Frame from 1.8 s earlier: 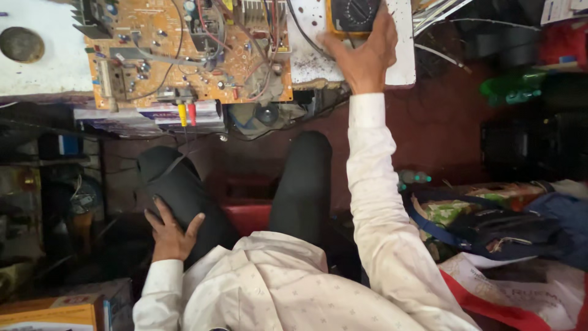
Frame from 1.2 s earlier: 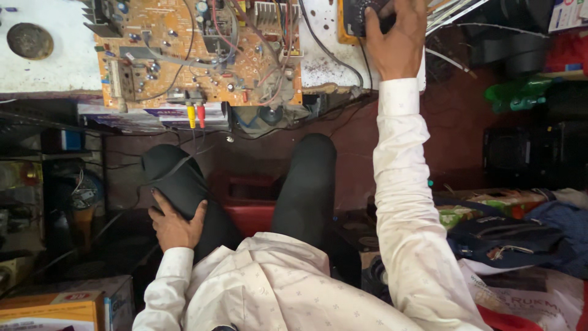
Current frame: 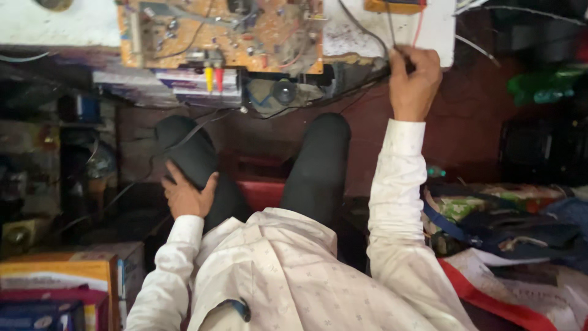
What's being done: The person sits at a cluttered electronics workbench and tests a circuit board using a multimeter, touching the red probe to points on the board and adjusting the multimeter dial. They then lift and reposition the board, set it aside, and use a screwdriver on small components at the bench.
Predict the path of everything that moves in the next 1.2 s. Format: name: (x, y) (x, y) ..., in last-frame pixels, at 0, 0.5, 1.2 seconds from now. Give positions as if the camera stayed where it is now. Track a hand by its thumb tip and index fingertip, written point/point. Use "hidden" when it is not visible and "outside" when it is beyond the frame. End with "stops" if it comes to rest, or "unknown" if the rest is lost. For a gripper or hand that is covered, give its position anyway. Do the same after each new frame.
red test probe with lead: (417, 29) (409, 34) (390, 55)
black test probe with lead: (390, 28) (387, 29) (374, 57)
right hand: (394, 52)/(401, 47) (379, 71)/(381, 77) (347, 161)/(354, 162)

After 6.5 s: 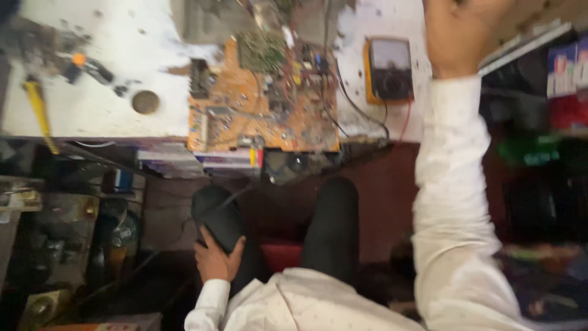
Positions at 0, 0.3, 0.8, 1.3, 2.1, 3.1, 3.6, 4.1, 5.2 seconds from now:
yellow analog multimeter: (389, 70) (389, 70) (389, 70) (389, 70) (389, 70) (370, 59) (363, 70) stops
red test probe with lead: (405, 124) (405, 124) (405, 124) (374, 187) (430, 116) (393, 73) (399, 72) (319, 93) (498, 154)

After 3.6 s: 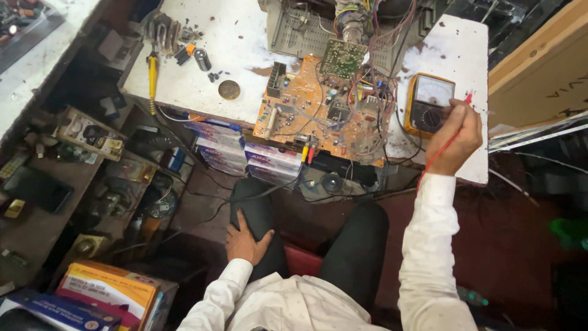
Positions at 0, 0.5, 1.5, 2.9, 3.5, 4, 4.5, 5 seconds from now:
red test probe with lead: (461, 116) (390, 113) (554, 210) (470, 159) (473, 160) (473, 160) (411, 129) (373, 120)
left hand: (272, 233)/(235, 209) (272, 232)/(234, 208) (268, 236)/(231, 213) (334, 21)/(351, 35) (337, 21)/(349, 35) (338, 14)/(351, 30) unknown
right hand: (452, 109)/(462, 98) (389, 113)/(396, 110) outside/(581, 140) (463, 151)/(461, 145) (465, 153)/(463, 145) (465, 153)/(463, 146) (410, 147)/(408, 130) (372, 122)/(379, 116)

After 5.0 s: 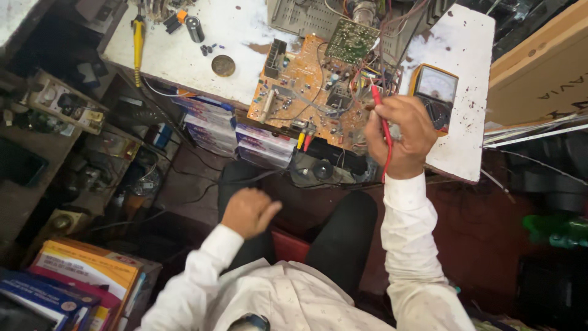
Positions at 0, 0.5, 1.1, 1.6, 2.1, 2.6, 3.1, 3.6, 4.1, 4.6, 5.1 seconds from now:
red test probe with lead: (380, 110) (368, 83) (370, 70) (370, 71) (366, 70) (366, 71) (370, 68) (372, 68) (342, 91) (340, 85) (341, 85)
left hand: (276, 203)/(265, 200) (265, 230)/(230, 203) (264, 230)/(230, 203) (263, 230)/(228, 204) (262, 232)/(226, 204) (263, 233)/(227, 205) (265, 230)/(229, 202) stops
right hand: (377, 111)/(386, 106) (364, 84)/(376, 89) (365, 71)/(375, 79) (364, 70)/(374, 76) (358, 73)/(373, 73) (360, 74)/(371, 76) (368, 71)/(375, 75) (370, 67)/(375, 71) (337, 90)/(343, 91) (335, 84)/(341, 86) (336, 84)/(343, 87)

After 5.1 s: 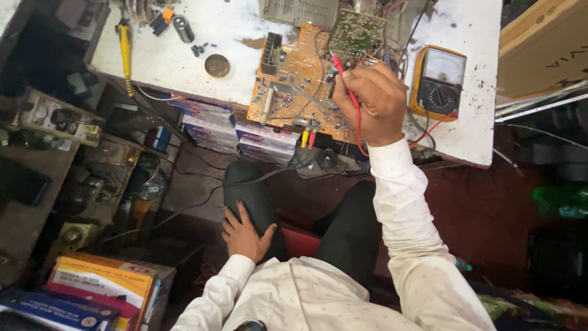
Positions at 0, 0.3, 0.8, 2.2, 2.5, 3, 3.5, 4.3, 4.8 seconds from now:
red test probe with lead: (345, 78) (343, 79) (343, 79) (415, 130) (415, 130) (399, 136) (398, 134) (401, 133) (404, 133)
left hand: (274, 226)/(237, 201) (274, 227)/(237, 201) (274, 227)/(236, 201) (306, 42)/(323, 32) (301, 49)/(319, 36) (298, 48)/(316, 36) (301, 46)/(318, 35) (306, 45)/(323, 37) (308, 37)/(326, 35)
right hand: (339, 77)/(347, 80) (339, 78)/(346, 79) (338, 78)/(346, 81) (414, 124)/(422, 130) (413, 123)/(421, 131) (395, 131)/(404, 136) (395, 129)/(404, 135) stops

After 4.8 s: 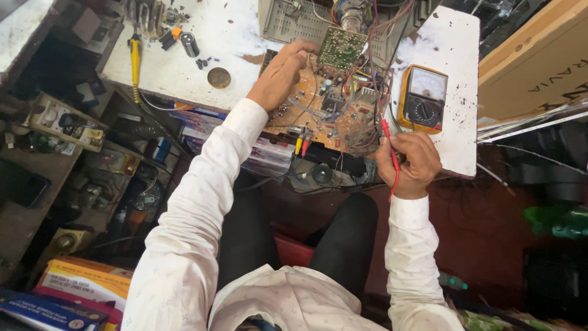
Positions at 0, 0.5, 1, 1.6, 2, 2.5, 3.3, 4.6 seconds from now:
red test probe with lead: (390, 142) (391, 142) (392, 142) (392, 143) (390, 142) (370, 118) (358, 87) (355, 84)
left hand: (302, 54)/(318, 53) (306, 19)/(328, 24) (295, 15)/(325, 27) (281, 6)/(326, 29) (271, 3)/(327, 28) (290, 138)/(287, 125) (264, 242)/(248, 214) (262, 242)/(243, 211)
right hand: (385, 137)/(394, 142) (388, 138)/(396, 142) (390, 138)/(397, 142) (389, 138)/(397, 142) (388, 138)/(395, 143) (366, 115)/(375, 114) (354, 89)/(364, 90) (348, 87)/(359, 89)

